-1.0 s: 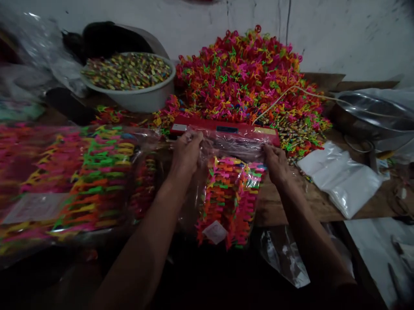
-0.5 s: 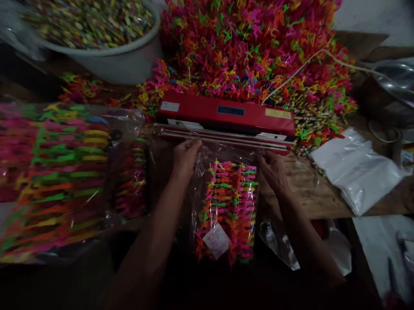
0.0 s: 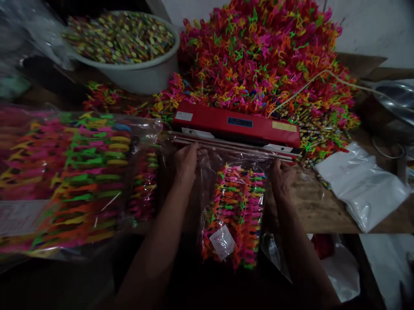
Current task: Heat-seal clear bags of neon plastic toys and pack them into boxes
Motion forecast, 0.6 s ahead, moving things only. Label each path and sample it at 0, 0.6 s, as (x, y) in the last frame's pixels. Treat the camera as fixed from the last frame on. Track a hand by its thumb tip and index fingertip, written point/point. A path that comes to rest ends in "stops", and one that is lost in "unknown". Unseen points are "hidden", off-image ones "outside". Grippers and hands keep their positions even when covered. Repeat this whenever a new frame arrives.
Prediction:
clear bag of neon plastic toys: (233, 211) (231, 200)
right hand: (277, 158)/(274, 170) (272, 153)/(272, 158)

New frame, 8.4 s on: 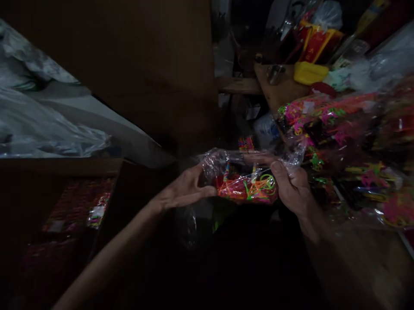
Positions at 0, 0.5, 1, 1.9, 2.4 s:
clear bag of neon plastic toys: (246, 183) outside outside (400, 304) (400, 291)
left hand: (220, 193)/(220, 169) outside outside outside/(413, 243) outside/(413, 228)

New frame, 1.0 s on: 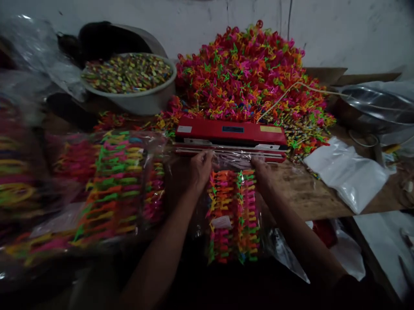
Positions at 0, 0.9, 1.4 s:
clear bag of neon plastic toys: (233, 211) (232, 207) (228, 199)
left hand: (211, 152)/(216, 158) (208, 155)/(207, 161) (200, 150)/(198, 155)
right hand: (251, 158)/(249, 165) (262, 158)/(261, 164) (258, 152)/(257, 160)

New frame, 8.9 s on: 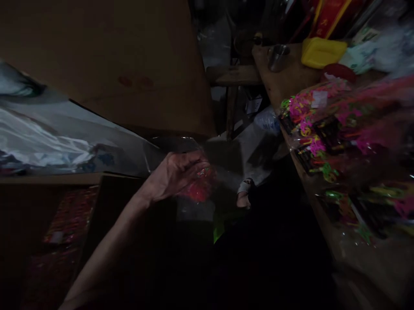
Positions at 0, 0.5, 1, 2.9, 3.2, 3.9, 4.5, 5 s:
clear bag of neon plastic toys: (197, 185) hidden hidden outside outside outside outside outside

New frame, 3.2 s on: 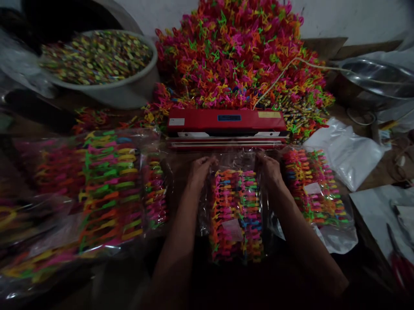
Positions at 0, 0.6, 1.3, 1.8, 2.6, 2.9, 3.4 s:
clear bag of neon plastic toys: (235, 211) (233, 199) (234, 195) (228, 191) (231, 188) stops
left hand: (217, 154)/(213, 162) (207, 147)/(206, 151) (197, 145)/(196, 149) (195, 144)/(195, 149) (194, 145)/(193, 146) (199, 147)/(197, 148) (199, 149)/(196, 149)
right hand: (258, 154)/(257, 158) (263, 143)/(261, 149) unknown

